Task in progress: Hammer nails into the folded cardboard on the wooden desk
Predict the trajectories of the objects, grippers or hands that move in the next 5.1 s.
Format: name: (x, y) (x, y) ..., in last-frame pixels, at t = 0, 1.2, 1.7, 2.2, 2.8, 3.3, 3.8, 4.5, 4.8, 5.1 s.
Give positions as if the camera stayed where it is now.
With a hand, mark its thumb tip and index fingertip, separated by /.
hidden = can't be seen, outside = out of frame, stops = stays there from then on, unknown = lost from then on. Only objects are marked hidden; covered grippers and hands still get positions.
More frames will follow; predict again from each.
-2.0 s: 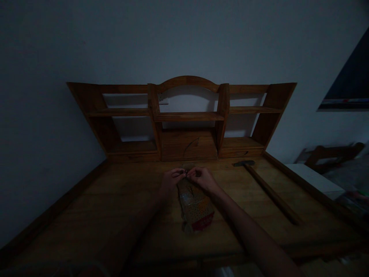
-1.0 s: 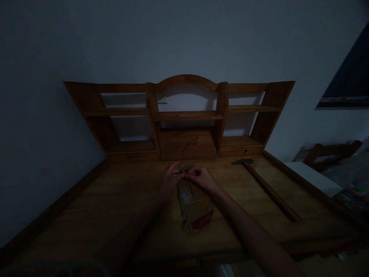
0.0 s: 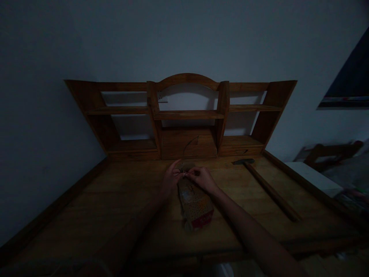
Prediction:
left hand: (185, 173)/(181, 160) (186, 174)/(181, 162) (190, 179)/(187, 165) (190, 178)/(191, 173) (191, 177)/(192, 176) (190, 177)/(191, 176) (193, 180)/(194, 181) (194, 180)/(196, 177) (192, 176)/(195, 178) (192, 179)/(194, 180)
right hand: (187, 175)/(187, 175) (188, 175)/(186, 172) (188, 176)/(186, 173) (188, 173)/(185, 170) (187, 173)/(185, 164) (187, 176)/(183, 169) (187, 176)/(184, 172) (191, 169)/(189, 166) stops

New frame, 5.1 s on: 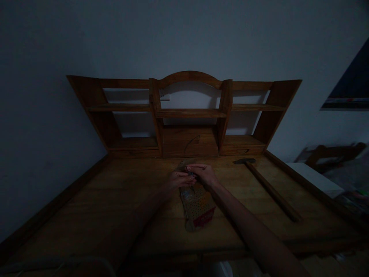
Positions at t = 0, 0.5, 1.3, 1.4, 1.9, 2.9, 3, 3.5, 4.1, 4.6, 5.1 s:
bunch of small metal nails: (190, 173) (195, 169) (202, 163) (202, 163) (200, 163) (191, 171) (191, 171) (199, 166) (192, 172) (188, 174) (192, 173)
left hand: (193, 177)/(195, 178) (193, 177)/(196, 179) (194, 190)/(197, 186) (195, 189)/(197, 186) (194, 181)/(196, 181) (190, 173)/(190, 164) (191, 173)/(191, 163) (194, 185)/(193, 181) (189, 174)/(189, 173) (187, 169)/(186, 168) (184, 165)/(187, 166)
right hand: (190, 169)/(188, 165) (189, 172)/(187, 174) (204, 158)/(202, 156) (203, 158)/(201, 157) (200, 160)/(198, 159) (191, 170)/(189, 169) (192, 169)/(189, 168) (200, 160)/(199, 160) (195, 167)/(193, 168) (190, 174)/(189, 174) (192, 169)/(190, 170)

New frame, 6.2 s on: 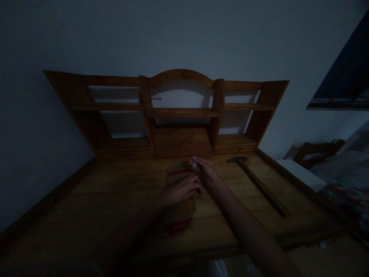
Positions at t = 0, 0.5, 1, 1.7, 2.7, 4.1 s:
bunch of small metal nails: (194, 164) (197, 162) (188, 167) (186, 170) (190, 176) (194, 169)
left hand: (201, 194)/(203, 194) (192, 170)/(193, 169) (184, 167)/(183, 165) (184, 166)/(183, 166) (186, 172)/(187, 171) (191, 180)/(191, 182)
right hand: (196, 159)/(194, 159) (198, 157)/(196, 157) (190, 163)/(189, 164) (187, 168)/(186, 168) (188, 169)/(189, 170) (195, 162)/(195, 162)

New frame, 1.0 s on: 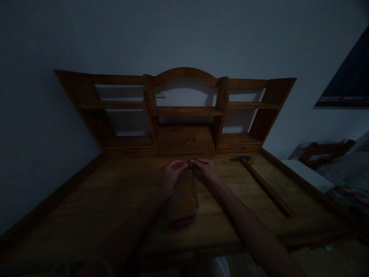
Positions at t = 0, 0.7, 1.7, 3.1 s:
bunch of small metal nails: (191, 165) (189, 168) (192, 174) (197, 167)
left hand: (187, 165)/(186, 163) (187, 164)/(186, 164) (189, 170)/(190, 169) (193, 178)/(194, 180)

